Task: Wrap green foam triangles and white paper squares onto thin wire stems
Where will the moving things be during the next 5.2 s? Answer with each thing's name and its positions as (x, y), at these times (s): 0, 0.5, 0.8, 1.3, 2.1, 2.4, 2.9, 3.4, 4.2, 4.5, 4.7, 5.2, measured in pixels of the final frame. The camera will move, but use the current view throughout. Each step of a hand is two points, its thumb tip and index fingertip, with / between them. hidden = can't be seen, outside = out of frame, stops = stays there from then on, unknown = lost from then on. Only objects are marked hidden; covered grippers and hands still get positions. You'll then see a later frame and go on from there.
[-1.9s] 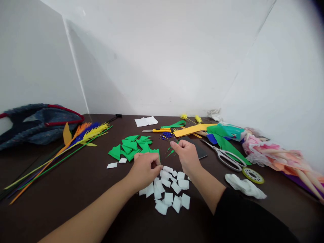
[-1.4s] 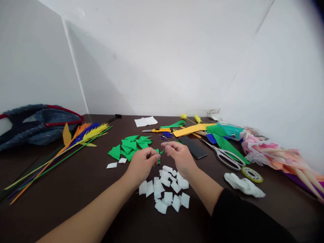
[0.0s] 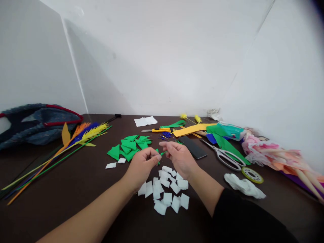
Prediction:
twisted green paper bud: (163, 154) (164, 155) (165, 156) (162, 152) (162, 154) (160, 157) (159, 157) (155, 160) (159, 158) (161, 159) (161, 161) (160, 158)
left hand: (160, 156)/(158, 160) (160, 157)/(158, 163) (160, 158)/(159, 164) (159, 155)/(156, 161) (155, 157)/(154, 163) (163, 165)/(161, 153) (161, 161)/(161, 161) (158, 160)/(157, 167) (157, 159)/(158, 166) (161, 162)/(161, 169) (161, 164)/(161, 171) (158, 161)/(160, 168)
right hand: (167, 145)/(162, 146) (165, 146)/(171, 157) (167, 143)/(172, 158) (168, 147)/(166, 147) (166, 148)/(170, 156) (164, 151)/(167, 160) (162, 152)/(166, 159) (158, 161)/(155, 159) (162, 156)/(164, 161) (163, 157)/(166, 162) (163, 159)/(165, 164) (163, 159)/(160, 154)

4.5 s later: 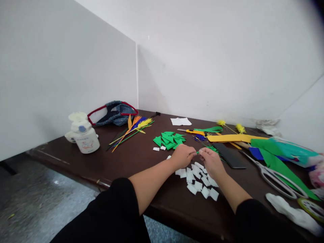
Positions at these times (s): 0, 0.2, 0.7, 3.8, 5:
left hand: (197, 155)/(196, 160) (197, 156)/(196, 161) (195, 153)/(195, 159) (193, 147)/(193, 153) (196, 153)/(197, 153)
right hand: (199, 151)/(201, 156) (199, 153)/(200, 157) (199, 153)/(197, 149) (215, 149)/(211, 138) (202, 152)/(202, 153)

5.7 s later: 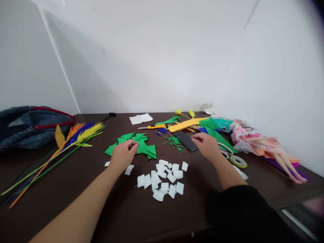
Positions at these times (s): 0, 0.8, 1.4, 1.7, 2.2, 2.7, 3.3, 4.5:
crumpled white wipe: (241, 173) (211, 165) (218, 163) (217, 167) (209, 168) (208, 166) (206, 163) (206, 163)
left hand: (137, 144)/(138, 147) (140, 148)/(140, 151) (140, 148)/(140, 152) (140, 149)/(140, 154) (140, 149)/(140, 155) (135, 147)/(138, 147) (141, 150)/(142, 151) (155, 153)/(154, 152)
right hand: (194, 139)/(192, 138) (216, 164)/(217, 167) (220, 160)/(226, 169) (218, 158)/(226, 168) (207, 163)/(211, 165) (174, 135)/(179, 145) (161, 157)/(157, 155) (157, 151)/(157, 149)

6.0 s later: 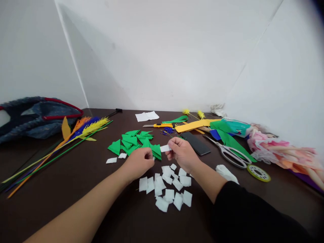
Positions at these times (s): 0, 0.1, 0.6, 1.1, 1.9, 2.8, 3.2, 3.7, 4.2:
white paper square: (165, 148) (165, 152) (159, 150) (160, 158) (171, 147) (168, 148) (169, 150) hidden hidden
left hand: (154, 161)/(151, 163) (155, 163)/(152, 162) (160, 150)/(156, 151) (163, 156)/(159, 158) (158, 150)/(158, 153) (154, 154)/(157, 152) (152, 155)/(154, 151) (149, 152)/(150, 154) (150, 155)/(150, 156)
right hand: (168, 143)/(168, 147) (166, 144)/(168, 147) (159, 154)/(159, 151) (160, 160)/(164, 156) (174, 149)/(172, 150) (171, 149)/(166, 151) (169, 152)/(169, 152) (167, 152)/(170, 155) (167, 153)/(168, 155)

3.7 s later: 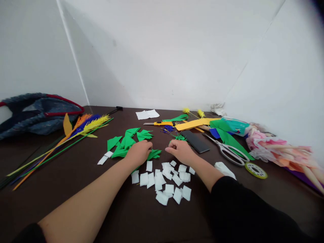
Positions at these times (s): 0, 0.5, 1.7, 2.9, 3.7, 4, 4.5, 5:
green triangle: hidden hidden (162, 141) (161, 144) (163, 169) (162, 168) (156, 149) (154, 143)
left hand: (150, 149)/(150, 151) (150, 151)/(151, 153) (160, 145)/(161, 149) (151, 146)/(150, 148) (163, 166)/(162, 160) (160, 172)/(161, 166) (155, 150)/(152, 154) (152, 139)/(150, 144)
right hand: (167, 149)/(170, 152) (167, 150)/(168, 152) (163, 147)/(163, 150) (166, 144)/(167, 147) (169, 140)/(172, 146) (167, 146)/(170, 147) (161, 155)/(160, 151) (156, 150)/(158, 152)

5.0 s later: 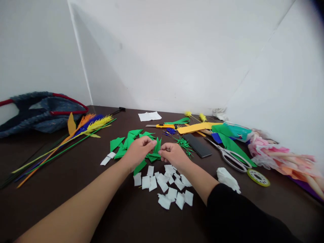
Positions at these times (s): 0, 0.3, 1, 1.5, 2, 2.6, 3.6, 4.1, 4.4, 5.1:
green triangle: (157, 145) (160, 146) (157, 146) (159, 143) (160, 143) (160, 142) (160, 147) (161, 149) (160, 153) (160, 148)
left hand: (156, 142)/(154, 146) (152, 147)/(149, 150) (161, 150)/(157, 153) (161, 146)/(158, 153) (165, 149)/(164, 150) (165, 148)/(163, 149) (164, 148)/(156, 155) (164, 152)/(162, 156) (167, 155)/(163, 159) (163, 149)/(162, 154)
right hand: (159, 152)/(161, 154) (160, 153)/(162, 155) (167, 149)/(166, 150) (164, 150)/(162, 149) (165, 149)/(165, 143) (166, 149)/(165, 147) (165, 150)/(163, 148) (165, 152)/(168, 151) (165, 158)/(168, 154) (167, 150)/(163, 151)

